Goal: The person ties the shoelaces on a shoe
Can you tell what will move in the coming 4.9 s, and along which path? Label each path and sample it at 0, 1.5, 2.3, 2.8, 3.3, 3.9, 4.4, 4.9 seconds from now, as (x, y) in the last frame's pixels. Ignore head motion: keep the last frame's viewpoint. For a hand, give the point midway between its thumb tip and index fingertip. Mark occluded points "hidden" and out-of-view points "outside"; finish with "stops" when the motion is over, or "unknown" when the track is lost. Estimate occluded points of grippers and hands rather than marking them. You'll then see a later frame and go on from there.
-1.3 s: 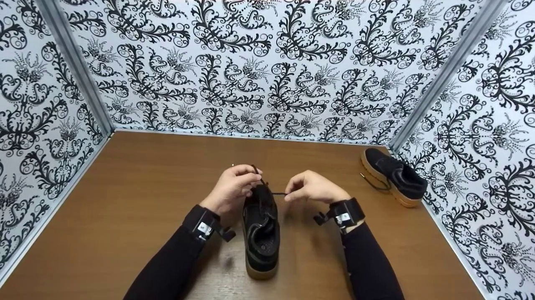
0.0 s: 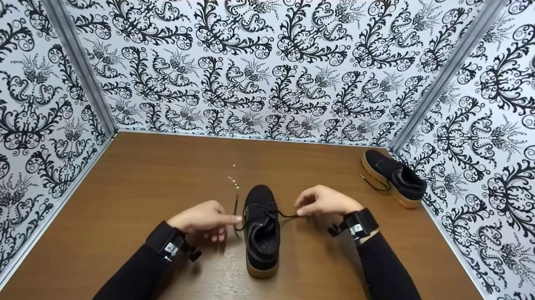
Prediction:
left hand: (235, 229) (247, 228) (239, 227) (247, 222) (251, 217) (247, 216) (246, 212) (250, 211)

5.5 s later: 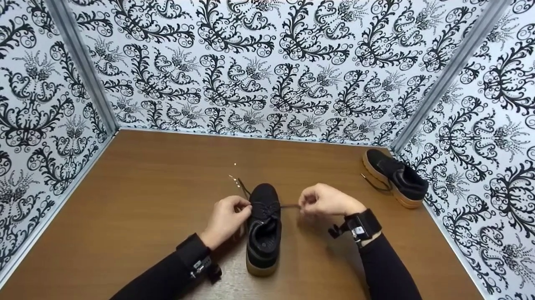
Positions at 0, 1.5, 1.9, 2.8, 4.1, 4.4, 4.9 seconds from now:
black shoelace: (265, 210) (259, 207) (256, 207) stops
right hand: (302, 212) (269, 215) (262, 221) (258, 223) (262, 219) stops

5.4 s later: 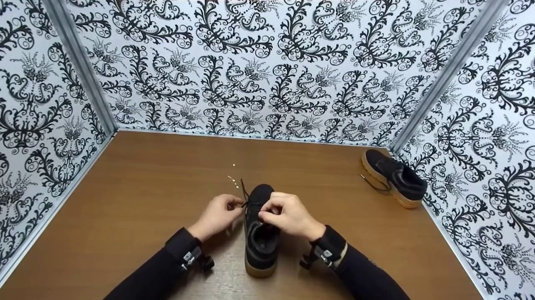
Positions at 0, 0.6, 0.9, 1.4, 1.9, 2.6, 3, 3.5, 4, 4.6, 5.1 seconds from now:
left hand: (244, 209) (243, 214) (243, 215) (240, 216) (239, 216) (237, 210) (236, 207) (234, 206) (235, 208) (232, 220) (231, 223)

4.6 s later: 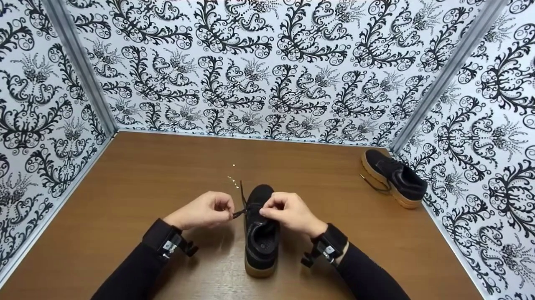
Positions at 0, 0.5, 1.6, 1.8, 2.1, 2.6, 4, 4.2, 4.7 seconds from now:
black shoelace: (251, 208) (252, 210) (253, 212) (253, 213) (254, 214) (256, 215) (258, 217) stops
left hand: (231, 220) (231, 223) (238, 229) (244, 233) (248, 237) (256, 237) (256, 224) (254, 221) (258, 225)

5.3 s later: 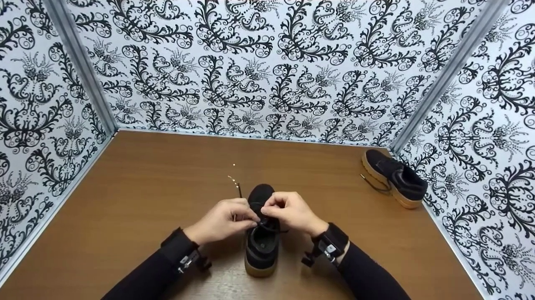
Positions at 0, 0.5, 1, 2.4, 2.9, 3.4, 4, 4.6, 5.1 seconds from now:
left hand: (259, 226) (260, 226) (257, 218) (260, 213) (261, 214) stops
right hand: (264, 213) (264, 212) (264, 212) (264, 212) (265, 212) (265, 213) (269, 210) (273, 230) (272, 231)

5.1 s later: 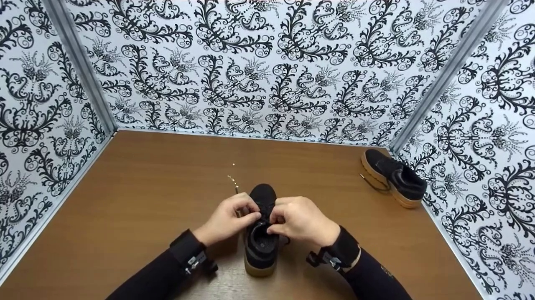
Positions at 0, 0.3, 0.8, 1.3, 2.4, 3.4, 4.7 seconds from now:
right hand: (272, 230) (272, 229) (280, 223) (281, 220) (280, 219) (290, 218) (278, 209)

